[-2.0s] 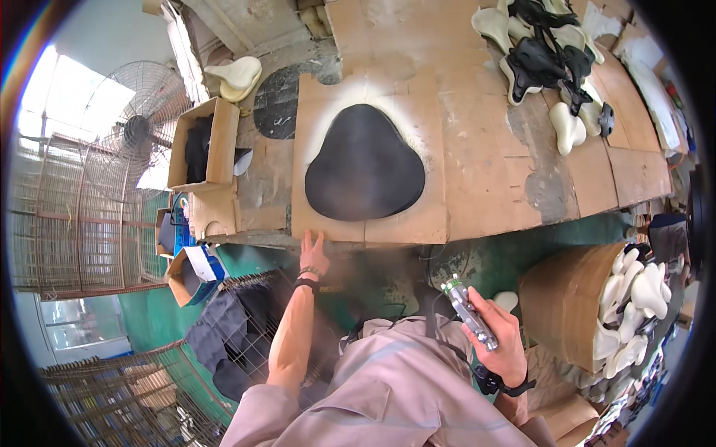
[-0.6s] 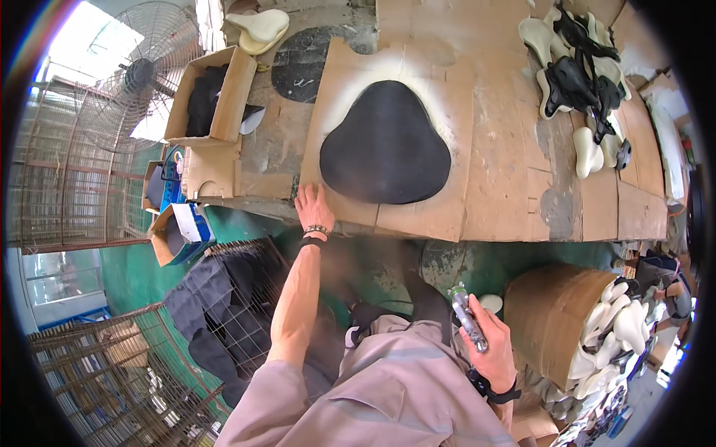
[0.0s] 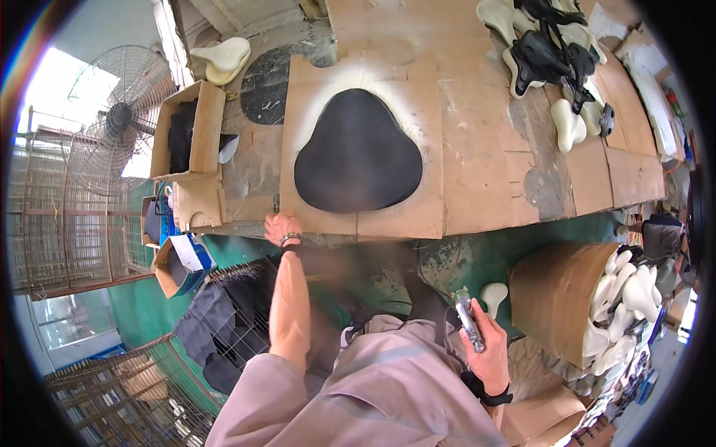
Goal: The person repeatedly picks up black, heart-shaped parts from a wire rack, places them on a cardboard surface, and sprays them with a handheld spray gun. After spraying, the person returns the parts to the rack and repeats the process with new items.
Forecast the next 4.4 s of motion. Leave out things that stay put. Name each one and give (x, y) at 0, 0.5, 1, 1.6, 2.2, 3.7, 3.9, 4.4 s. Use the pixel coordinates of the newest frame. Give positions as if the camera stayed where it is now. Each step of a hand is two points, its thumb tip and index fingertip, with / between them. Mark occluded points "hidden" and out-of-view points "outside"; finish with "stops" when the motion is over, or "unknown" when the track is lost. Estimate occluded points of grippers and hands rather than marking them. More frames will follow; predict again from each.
metal spray gun: (469, 320) (472, 309) (467, 310) (466, 304) (463, 309) (307, 357) (300, 357) (288, 362)
black heart-shaped saddle cover: (358, 156) (358, 156) (358, 156) (362, 154) (366, 154) (239, 418) (252, 424) (321, 402)
left hand: (288, 220)/(287, 215) (307, 241)/(298, 238) (324, 208)/(312, 199) (325, 200)/(311, 197) (318, 183)/(316, 183) (262, 421)/(253, 414) (285, 433)/(277, 428) (352, 400)/(362, 409)
right hand: (466, 332)/(475, 302) (472, 320)/(479, 288) (464, 320)/(471, 286) (462, 314)/(469, 281) (459, 315)/(466, 281) (332, 340)/(308, 328) (321, 340)/(299, 332) (306, 349)/(288, 339)

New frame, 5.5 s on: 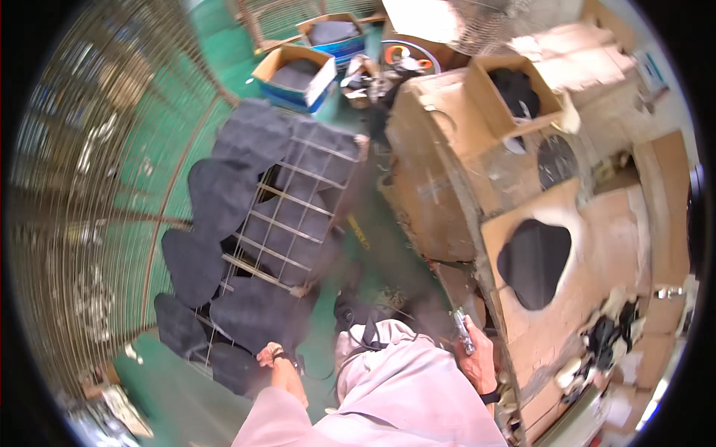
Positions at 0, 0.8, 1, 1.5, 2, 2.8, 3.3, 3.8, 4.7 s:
metal spray gun: (463, 332) (546, 356) (553, 357) (569, 353) (579, 326) (593, 299) stops
black heart-shaped saddle cover: (534, 263) (534, 263) (537, 257) (553, 262) (550, 260) (554, 251) (546, 252) (545, 252) (549, 247)
left hand: (265, 346)/(263, 349) (497, 239)/(489, 214) (494, 238)/(484, 211) (522, 227)/(514, 206) (517, 226)/(508, 207) (509, 221)/(496, 222) (504, 230)/(499, 223) (503, 223)/(497, 217) (504, 275)/(512, 242)
right hand: (461, 341)/(467, 318) (498, 364)/(515, 351) (505, 366)/(521, 354) (519, 360)/(532, 351) (544, 329)/(559, 324) (526, 259)/(523, 257) (570, 245)/(566, 256) (572, 236)/(570, 237) (544, 242)/(550, 233)

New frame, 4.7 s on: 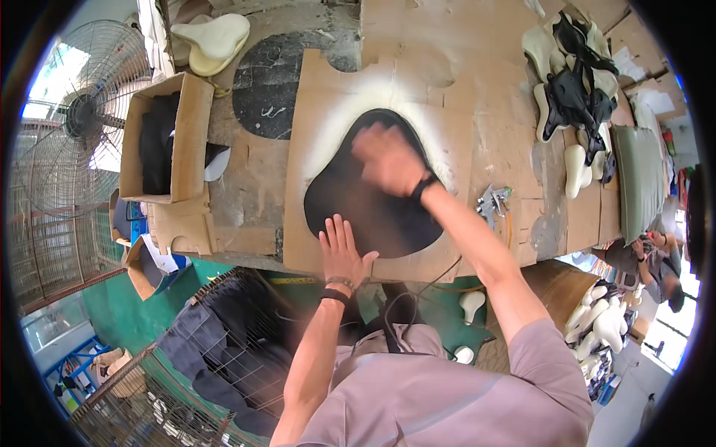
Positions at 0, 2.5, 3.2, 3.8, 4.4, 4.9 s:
metal spray gun: (492, 206) outside outside outside outside outside
black heart-shaped saddle cover: (375, 192) (390, 210) stops
left hand: (378, 252)/(347, 219) (299, 313)/(298, 319) (299, 310)/(301, 310) (303, 306)/(303, 307) (302, 305)/(305, 303) (308, 309)/(311, 305)
right hand: (381, 166)/(378, 145) (462, 434)/(489, 415) (436, 438)/(452, 416) (471, 421)/(494, 400) (458, 431)/(483, 413) (457, 435)/(480, 416)

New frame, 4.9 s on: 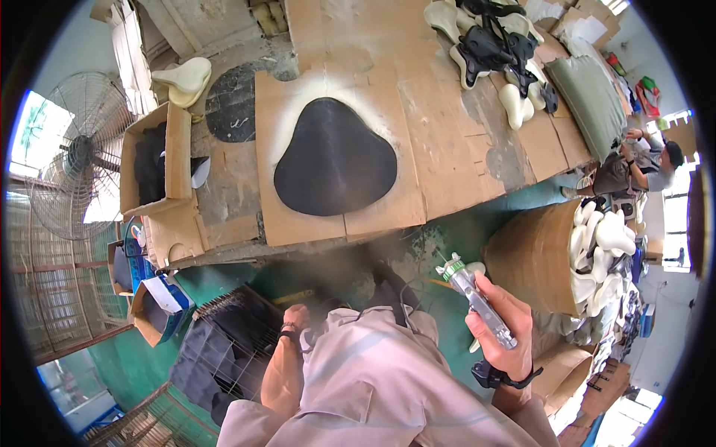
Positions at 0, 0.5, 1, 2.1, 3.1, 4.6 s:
metal spray gun: (475, 301) (475, 313) (473, 302) (351, 234) (351, 199) (329, 269)
black heart-shaped saddle cover: (333, 161) (333, 161) (333, 161) (344, 150) (165, 160) (270, 393)
left hand: (305, 308)/(307, 305) (291, 270)/(291, 265) (286, 206)/(280, 200) (299, 169)/(293, 171) (148, 224)/(144, 208) (308, 387)/(301, 391)
right hand: (468, 324)/(474, 279) (477, 329)/(479, 285) (467, 329)/(472, 284) (362, 239)/(349, 210) (354, 214)/(351, 207) (345, 279)/(317, 261)

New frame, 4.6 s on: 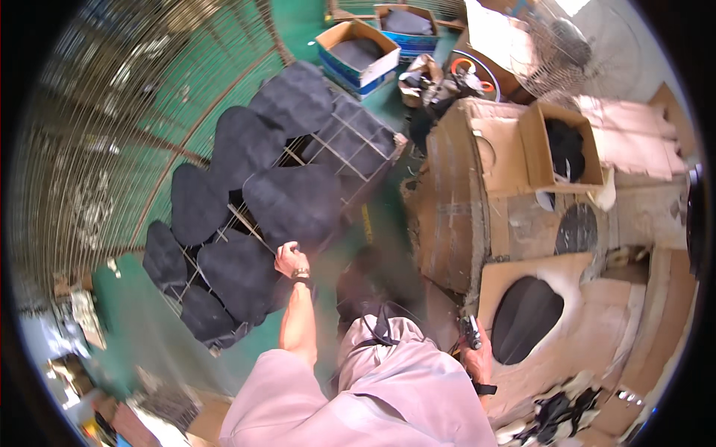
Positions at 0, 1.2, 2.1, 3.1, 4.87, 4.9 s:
metal spray gun: (471, 332) (471, 428) (487, 436) outside outside outside
black heart-shaped saddle cover: (526, 318) (529, 324) (553, 357) (560, 358) stops
left hand: (296, 251)/(292, 243) (509, 288)/(505, 274) (513, 309)/(522, 310) (445, 282)/(450, 284) (428, 254)/(435, 257) (421, 252)/(427, 255)
right hand: (463, 347)/(476, 320) (462, 432)/(481, 427) (474, 440)/(498, 433) outside outside/(506, 445) outside/(503, 446)

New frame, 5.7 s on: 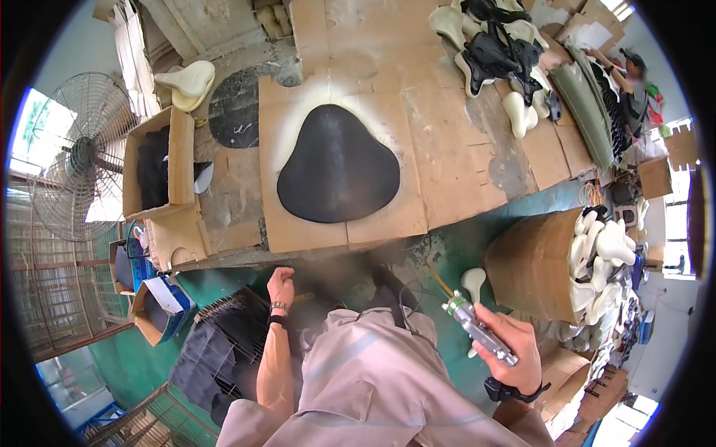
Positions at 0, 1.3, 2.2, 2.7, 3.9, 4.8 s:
metal spray gun: (479, 330) (437, 277) (371, 204) (371, 256) (327, 299) (321, 292)
black heart-shaped saddle cover: (337, 168) (354, 157) (149, 161) (152, 378) (205, 373) (199, 411)
left hand: (286, 279)/(290, 271) (298, 189)/(295, 190) (165, 203)/(165, 206) (173, 353)/(168, 346) (230, 387)/(228, 390) outside
right hand: (480, 345)/(481, 305) (437, 291)/(435, 250) (382, 219)/(377, 196) (376, 276)/(363, 240) (336, 311)/(319, 289) (334, 298)/(312, 284)

